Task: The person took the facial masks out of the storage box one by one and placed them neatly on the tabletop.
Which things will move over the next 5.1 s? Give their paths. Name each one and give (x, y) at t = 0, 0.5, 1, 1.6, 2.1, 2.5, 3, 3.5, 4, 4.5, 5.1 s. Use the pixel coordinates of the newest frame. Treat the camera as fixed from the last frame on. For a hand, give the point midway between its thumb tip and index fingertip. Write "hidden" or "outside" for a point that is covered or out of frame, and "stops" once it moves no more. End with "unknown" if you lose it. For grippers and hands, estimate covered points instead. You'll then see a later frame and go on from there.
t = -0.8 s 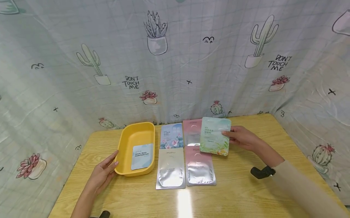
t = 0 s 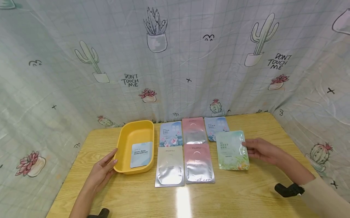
green floral facial mask packet: (232, 150) (229, 159) (230, 160) (227, 161) stops
small light blue mask packet: (141, 154) (141, 154) (141, 154) (141, 154) (141, 154) (141, 154) (141, 154) (141, 154) (135, 158) (130, 154) (129, 150)
right hand: (239, 144) (240, 156) (240, 156) (239, 159) (226, 141) (173, 136) (133, 137) (134, 141) (134, 147) (131, 151) (133, 146)

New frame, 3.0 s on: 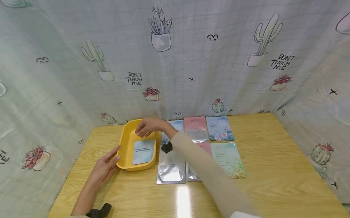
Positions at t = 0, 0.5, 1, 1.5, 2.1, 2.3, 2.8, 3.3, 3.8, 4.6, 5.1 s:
small light blue mask packet: (144, 152) (144, 152) (142, 155) (137, 153) (136, 148) (137, 144) (137, 144) (136, 139) (137, 137) (146, 138) (162, 147)
right hand: (136, 134) (137, 138) (136, 145) (134, 148) (136, 143) (135, 140) (135, 138) (137, 134) (138, 131) (148, 134) (164, 142)

